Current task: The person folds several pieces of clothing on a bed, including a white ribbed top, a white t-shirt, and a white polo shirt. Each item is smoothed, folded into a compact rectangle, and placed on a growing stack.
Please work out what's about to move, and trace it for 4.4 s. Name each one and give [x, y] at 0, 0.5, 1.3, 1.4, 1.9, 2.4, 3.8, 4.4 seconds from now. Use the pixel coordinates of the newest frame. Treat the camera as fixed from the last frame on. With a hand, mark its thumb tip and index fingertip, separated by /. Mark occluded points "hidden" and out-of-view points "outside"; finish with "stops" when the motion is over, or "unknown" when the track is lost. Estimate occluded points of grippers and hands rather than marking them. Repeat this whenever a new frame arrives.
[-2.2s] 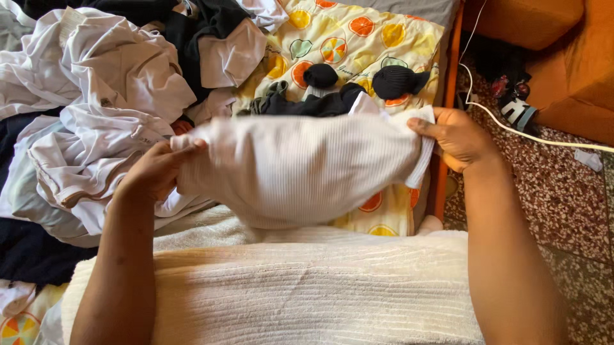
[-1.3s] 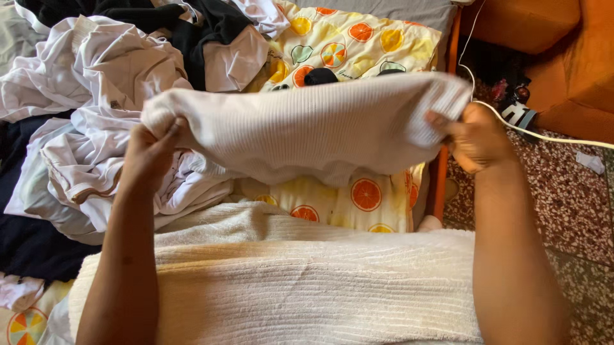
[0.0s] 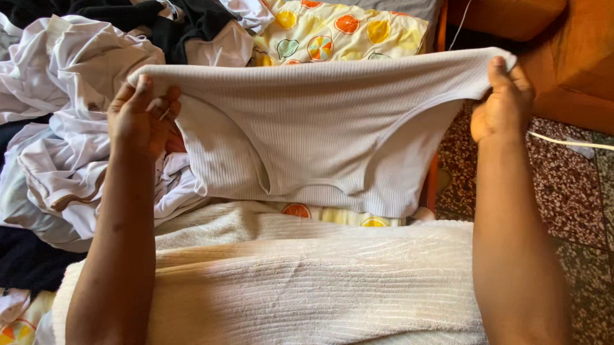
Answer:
white ribbed top: [317, 129] [322, 133] [322, 144] [330, 140] [326, 119] [327, 129] [328, 163] [325, 164]
left hand: [142, 78]/[150, 77] [175, 85]/[187, 79] [66, 78]/[101, 89] [85, 71]/[111, 82] [171, 86]/[180, 80] [191, 104]/[199, 109] [321, 201]/[319, 188] [327, 151]/[314, 121]
right hand: [495, 56]/[493, 53] [471, 89]/[467, 87] [606, 64]/[601, 49] [599, 53]/[595, 37] [485, 66]/[478, 60] [481, 96]/[476, 94] [347, 141]/[353, 141] [331, 206]/[347, 207]

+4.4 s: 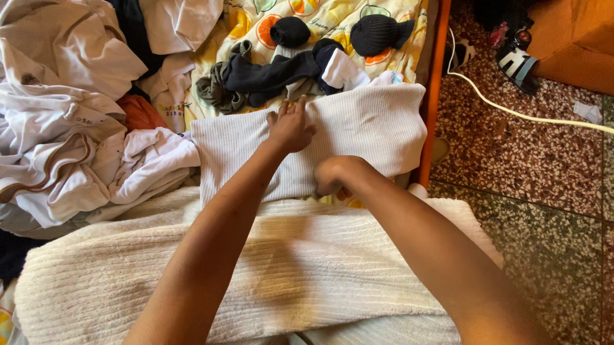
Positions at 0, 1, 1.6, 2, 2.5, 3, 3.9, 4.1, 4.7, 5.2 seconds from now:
white ribbed top: [312, 146] [313, 110] [276, 119] [282, 126] [269, 114] [278, 115] [213, 137] [208, 139] [228, 153] [246, 156]
left hand: [315, 130]/[302, 97] [280, 49]/[303, 55] [198, 74]/[225, 73] [181, 77]/[199, 73] [196, 84]/[202, 71] [266, 132]/[288, 130] [205, 127]/[236, 119] [194, 119]/[226, 112] [197, 129]/[228, 124] [207, 134]/[238, 131]
right hand: [316, 193]/[333, 193] [314, 174]/[319, 168] [339, 85]/[309, 85] [365, 69]/[328, 66] [327, 83]/[316, 76] [276, 137]/[269, 126] [286, 115]/[291, 113] [310, 102]/[305, 99] [310, 104]/[304, 116] [328, 80]/[312, 76]

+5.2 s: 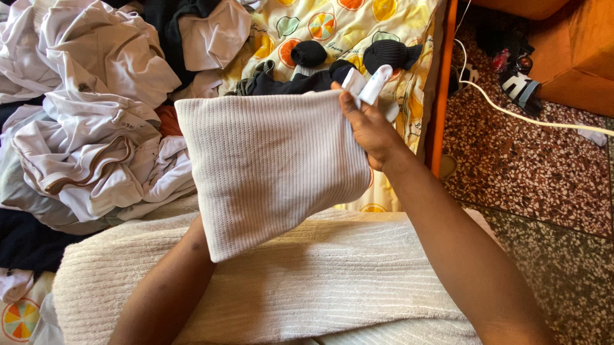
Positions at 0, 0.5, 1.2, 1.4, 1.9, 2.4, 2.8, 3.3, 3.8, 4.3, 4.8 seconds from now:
white ribbed top: [269, 163] [276, 163] [425, 124] [423, 117] [383, 106] [383, 105] [384, 116] [354, 141] [362, 134] [338, 156] [323, 144]
left hand: [235, 143]/[260, 142] [250, 135]/[271, 139] [267, 131]/[287, 141] [267, 132]/[285, 141] [288, 148]/[296, 155] [319, 205]/[318, 200] [296, 147]/[299, 159] [397, 47]/[389, 44] [363, 95]/[334, 42] [284, 139]/[301, 127] [284, 156]/[292, 134]
right hand: [344, 95]/[328, 92] [331, 117]/[322, 112] [454, 70]/[477, 69] [447, 74]/[465, 74] [404, 64]/[398, 63] [406, 65]/[402, 59] [391, 76]/[386, 72] [377, 83]/[368, 86] [375, 87]/[359, 87] [363, 101]/[343, 103] [363, 108]/[370, 85]

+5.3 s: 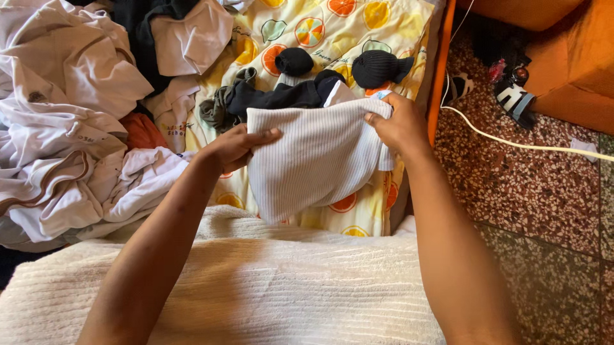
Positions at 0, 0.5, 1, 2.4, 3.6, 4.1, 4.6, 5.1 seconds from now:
white ribbed top: [312, 158] [293, 151] [203, 150] [144, 84] [200, 100] [209, 71] [227, 105] [194, 105]
bunch of black, grey and white socks: [302, 91] [302, 91] [302, 91] [347, 87] [350, 60] stops
left hand: [275, 133]/[283, 137] [245, 114]/[264, 120] [170, 111]/[183, 113] [137, 71]/[164, 73] [153, 69]/[190, 69] [145, 78]/[182, 73] [220, 130]/[228, 134] [220, 136]/[175, 104]
right hand: [367, 118]/[379, 106] [357, 111]/[367, 104] [290, 122]/[296, 120] [357, 84]/[361, 64] [271, 114]/[264, 128] [299, 12]/[298, 18] [263, 132]/[266, 132] [263, 149]/[277, 143]

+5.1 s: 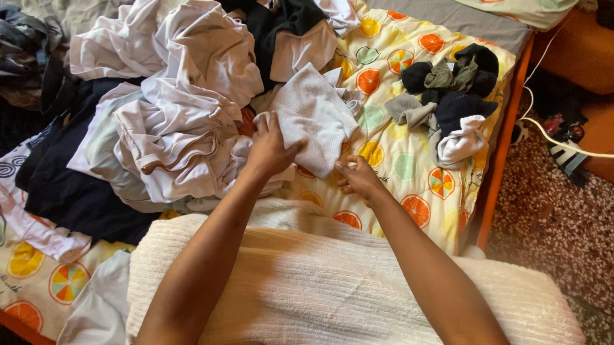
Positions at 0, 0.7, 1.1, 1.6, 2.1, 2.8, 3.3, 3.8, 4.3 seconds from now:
white ribbed top: [312, 117] [345, 148] stops
white polo shirt with brown trim: [182, 129] [184, 117] [158, 98] [404, 179] [423, 178] [198, 92] [205, 160] stops
small smooth white tank top: [240, 163] [220, 152] [203, 148] [482, 223] [469, 199] [421, 197] [374, 166] [339, 185] [346, 177]
left hand: [307, 145]/[272, 111] [214, 124]/[189, 112] [102, 101]/[125, 84] [379, 155]/[397, 157] [332, 196]/[315, 128] [201, 131]/[200, 126] [264, 120]/[265, 131] [316, 157]/[320, 150] [331, 176]/[343, 165]
right hand: [336, 164]/[345, 159] [365, 156]/[365, 153] [401, 167]/[394, 160] [382, 166]/[364, 154] [380, 169]/[380, 142] [391, 205]/[397, 175] [390, 171]/[380, 159] [397, 208]/[383, 201] [402, 151]/[376, 158]

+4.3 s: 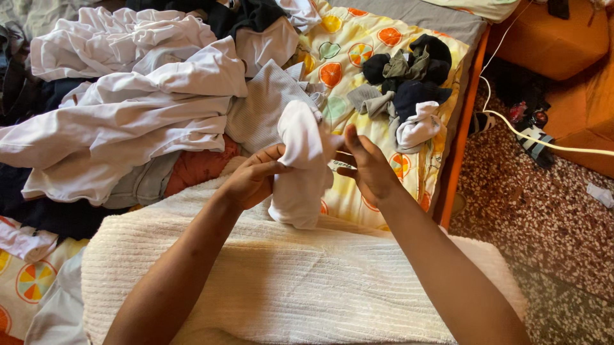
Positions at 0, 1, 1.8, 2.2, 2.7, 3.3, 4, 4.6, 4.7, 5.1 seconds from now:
small smooth white tank top: [300, 163] [313, 183] [343, 99] [366, 87] [410, 73] [350, 129] [337, 159] [330, 172] stops
left hand: [285, 163]/[298, 152] [345, 142]/[337, 125] [272, 21]/[258, 10] outside outside [265, 26]/[260, 20] [277, 167]/[277, 155] [289, 124]/[285, 131] [288, 120]/[287, 129] [280, 111]/[291, 121]
right hand: [349, 134]/[330, 144] [348, 139]/[356, 117] [482, 92]/[478, 78] [498, 79]/[512, 54] outside [458, 88]/[462, 66] [417, 171]/[409, 166] [385, 140]/[385, 141] [383, 137]/[382, 140] [382, 133]/[375, 151]

